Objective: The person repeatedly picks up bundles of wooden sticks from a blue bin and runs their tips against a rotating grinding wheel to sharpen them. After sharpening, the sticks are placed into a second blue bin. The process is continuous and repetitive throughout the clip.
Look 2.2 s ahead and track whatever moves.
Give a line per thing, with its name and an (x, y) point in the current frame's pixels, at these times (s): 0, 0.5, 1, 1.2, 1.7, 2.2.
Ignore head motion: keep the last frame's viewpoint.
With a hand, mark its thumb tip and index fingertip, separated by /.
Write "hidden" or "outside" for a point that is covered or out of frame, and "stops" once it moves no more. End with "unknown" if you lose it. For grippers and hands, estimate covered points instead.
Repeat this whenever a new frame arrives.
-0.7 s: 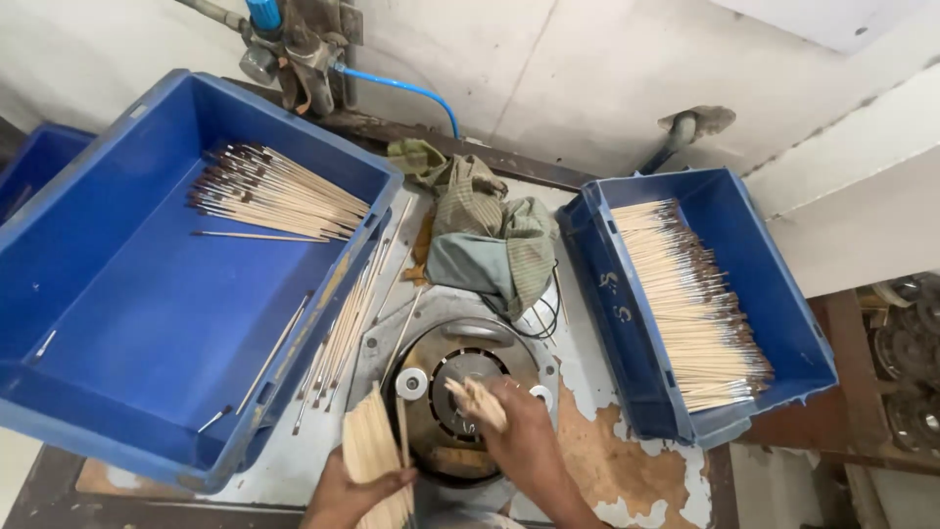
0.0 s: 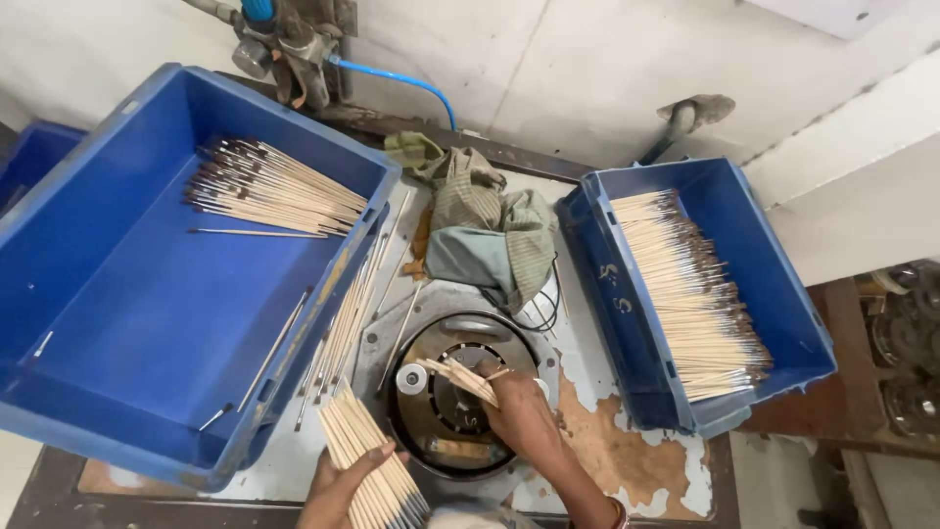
large bundle of wooden brush sticks: (370, 463) (384, 445) (384, 457) (392, 448) (373, 460) (387, 454)
small bundle of wooden brush sticks: (470, 382) (493, 374) (455, 426) (510, 404) (484, 391) (482, 382)
left hand: (387, 445)/(366, 433) (412, 437)/(406, 418) (418, 464)/(402, 428) (421, 454)/(410, 417) (399, 458)/(382, 438) (412, 436)/(401, 417)
right hand: (486, 396)/(482, 371) (511, 405)/(508, 370) (458, 439)/(458, 402) (487, 429)/(490, 401) (482, 409)/(479, 382) (504, 393)/(500, 360)

